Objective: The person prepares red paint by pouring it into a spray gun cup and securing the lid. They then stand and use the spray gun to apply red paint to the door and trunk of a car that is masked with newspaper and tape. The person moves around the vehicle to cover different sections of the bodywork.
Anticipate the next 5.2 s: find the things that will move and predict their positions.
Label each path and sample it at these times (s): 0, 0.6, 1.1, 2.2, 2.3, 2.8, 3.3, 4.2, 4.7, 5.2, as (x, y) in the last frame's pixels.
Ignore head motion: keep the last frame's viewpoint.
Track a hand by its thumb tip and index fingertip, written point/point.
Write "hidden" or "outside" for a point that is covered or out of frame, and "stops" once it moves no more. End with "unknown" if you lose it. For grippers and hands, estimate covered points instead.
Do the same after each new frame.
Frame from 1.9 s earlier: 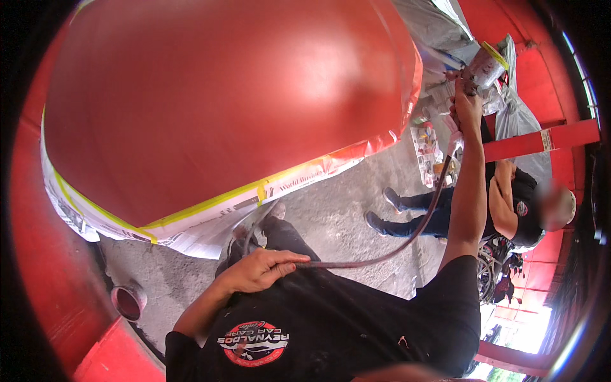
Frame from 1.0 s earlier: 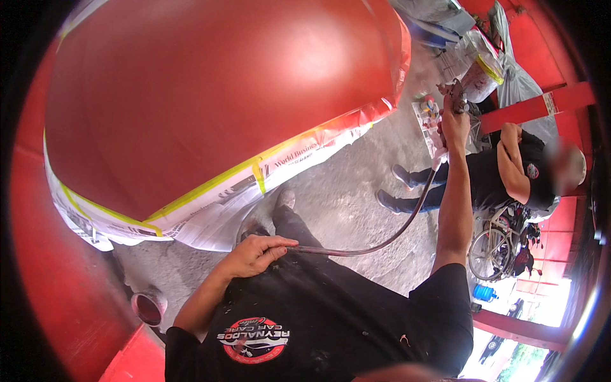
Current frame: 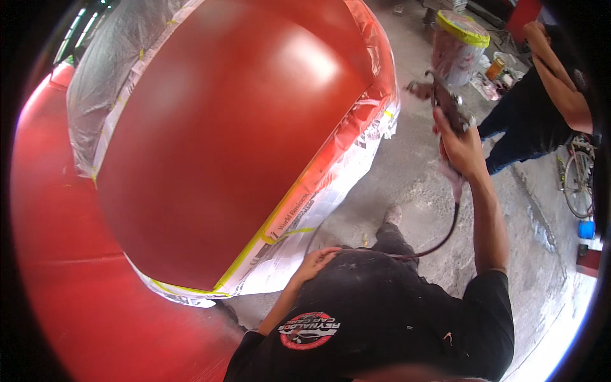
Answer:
paint spray gun with yellow-taped cup: (449, 81) (475, 78) outside outside outside outside outside outside outside outside
dark red air hose: (425, 253) (471, 185) (476, 79) (363, 18) (362, 17) (345, 6) (347, 5) outside outside (436, 8)
left hand: (334, 257)/(340, 251) (368, 211)/(356, 213) (398, 177)/(395, 185) (400, 52)/(402, 59) (398, 50)/(400, 56) (376, 27)/(376, 31) (380, 17)/(388, 22) (421, 62)/(424, 70) (433, 52)/(440, 59) (435, 83)/(434, 94)
right hand: (435, 112)/(437, 130) (470, 98)/(467, 106) (444, 7)/(442, 15) outside outside outside outside outside outside outside

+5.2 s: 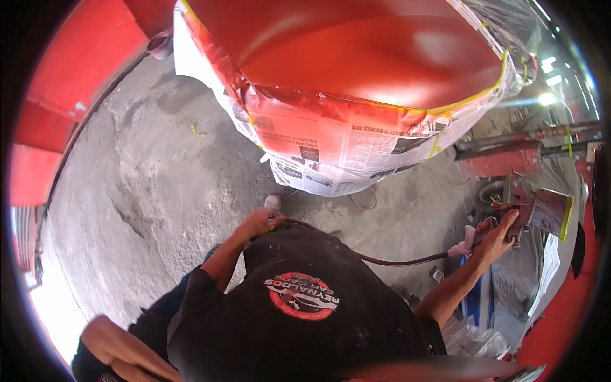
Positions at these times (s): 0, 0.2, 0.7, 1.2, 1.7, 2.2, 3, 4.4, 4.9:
paint spray gun with yellow-taped cup: (528, 210) (507, 214) (492, 239) (487, 247) (484, 254) (469, 256) (456, 266) (479, 252) (486, 246)
dark red air hose: (382, 263) (383, 275) (398, 290) (416, 292) (423, 290) (446, 241) (442, 223) (411, 294) (416, 291)
left hand: (284, 217)/(276, 214) (310, 176)/(310, 153) (328, 143)/(330, 119) (350, 149)/(357, 116) (378, 161)/(390, 142) (412, 150)/(428, 129) (397, 155)/(409, 150) (335, 147)/(306, 126) (286, 110)/(264, 119)
right hand: (517, 211)/(502, 207) (498, 226)/(483, 221) (479, 246)/(468, 243) (479, 252)/(466, 249) (475, 256)/(458, 254) (463, 256)/(445, 256) (452, 263)/(438, 261) (472, 257)/(460, 254) (480, 249)/(465, 245)

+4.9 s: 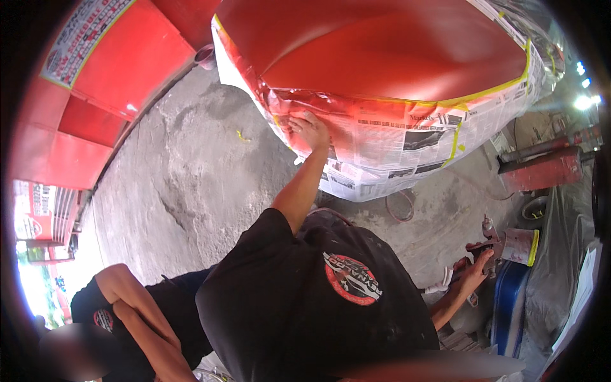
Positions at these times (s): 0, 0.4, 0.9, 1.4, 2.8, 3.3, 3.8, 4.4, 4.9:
paint spray gun with yellow-taped cup: (501, 246) (492, 208) (548, 180) (542, 140) (295, 44) outside outside outside hidden
dark red air hose: (421, 290) (417, 283) (397, 250) (356, 233) (331, 187) (331, 150) (294, 101) (257, 68) (270, 73)
left hand: (306, 112)/(291, 121) (324, 123)/(299, 119) (349, 224)/(340, 230) (286, 199)/(272, 203) (278, 175)/(265, 181) (261, 171)/(252, 180) (228, 153)/(223, 166) (205, 143)/(203, 155) (214, 143)/(212, 159)
right hand: (493, 248)/(479, 245) (483, 222)/(467, 222) (537, 190)/(522, 184) (530, 148)/(517, 158) (300, 60)/(313, 74) outside outside outside outside

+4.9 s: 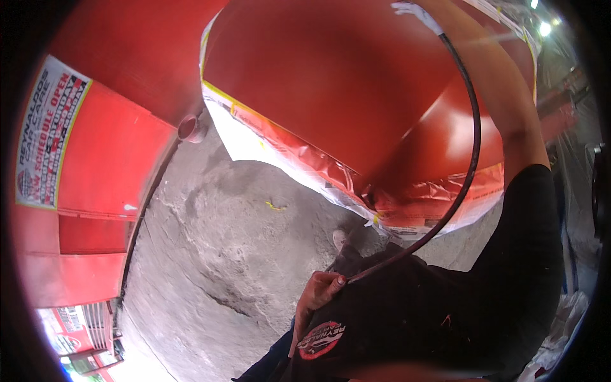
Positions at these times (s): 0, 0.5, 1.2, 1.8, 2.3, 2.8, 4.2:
paint spray gun with yellow-taped cup: hidden hidden (448, 28) (466, 59) (498, 113) (517, 166) (560, 199)
dark red air hose: (453, 210) (505, 234) (526, 262) (521, 275) (525, 268) (510, 306) (500, 330)
left hand: (346, 277)/(342, 289) (387, 292)/(376, 299) (421, 297)/(406, 303) (424, 295)/(411, 300) (430, 290)/(417, 297) (424, 295)/(409, 298) (407, 312)/(392, 316)
right hand: outside outside (450, 8)/(441, 27) (467, 64)/(457, 76) (521, 62)/(520, 64) (525, 188)/(506, 190) (549, 222)/(546, 205)

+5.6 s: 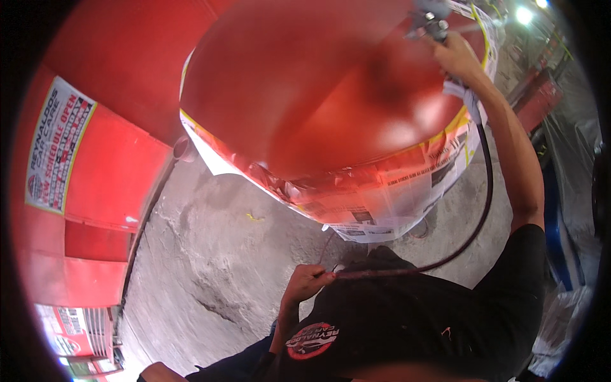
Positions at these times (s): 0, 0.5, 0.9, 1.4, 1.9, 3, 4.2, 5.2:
paint spray gun with yellow-taped cup: (430, 21) (288, 56) outside (202, 42) (261, 34) (368, 16) (501, 237) (512, 197)
dark red air hose: (468, 241) (445, 206) (373, 156) (302, 158) (305, 169) (491, 206) (460, 229) (481, 220)
left hand: (333, 275)/(320, 283) (324, 262)/(315, 272) (284, 251)/(281, 264) (250, 248)/(250, 259) (257, 251)/(259, 263) (380, 275)/(374, 283) (434, 285)/(427, 290) (462, 246)/(455, 247)
right hand: (416, 33)/(428, 49) (301, 56)/(318, 75) outside (199, 46)/(217, 52) (228, 29)/(238, 28) (370, 2)/(370, 12) (507, 257)/(508, 245) (525, 214)/(519, 209)

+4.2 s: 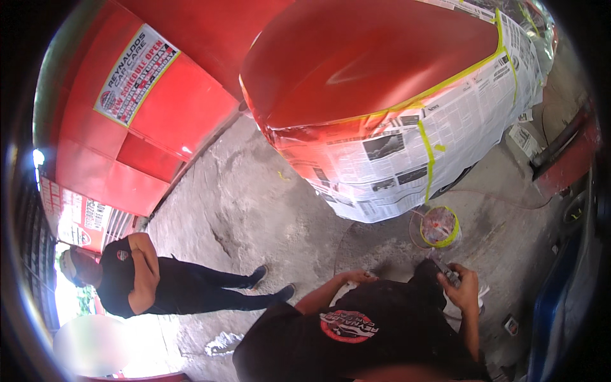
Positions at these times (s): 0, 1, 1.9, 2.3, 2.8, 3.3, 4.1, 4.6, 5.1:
paint spray gun with yellow-taped cup: (442, 250) (486, 221) (215, 202) (179, 155) (178, 136) (184, 124) (190, 145) (201, 138) (222, 114)
dark red air hose: (414, 229) (448, 237) (277, 245) (194, 176) (187, 154) (195, 149) (190, 148) (209, 155) (230, 130)
left hand: (376, 282)/(371, 285) (425, 260)/(418, 258) (272, 248)/(268, 244) (243, 238)/(241, 237) (205, 190)/(205, 193) (181, 128)/(188, 132) (191, 149)/(197, 149) (198, 142)/(201, 143) (222, 115)/(222, 116)
right hand: (440, 278)/(450, 268) (498, 249)/(495, 242) (228, 219)/(230, 212) (183, 167)/(188, 165) (175, 149)/(183, 146) (184, 138)/(187, 133) (180, 149)/(185, 151) (178, 169)/(181, 173) (193, 136)/(196, 139)

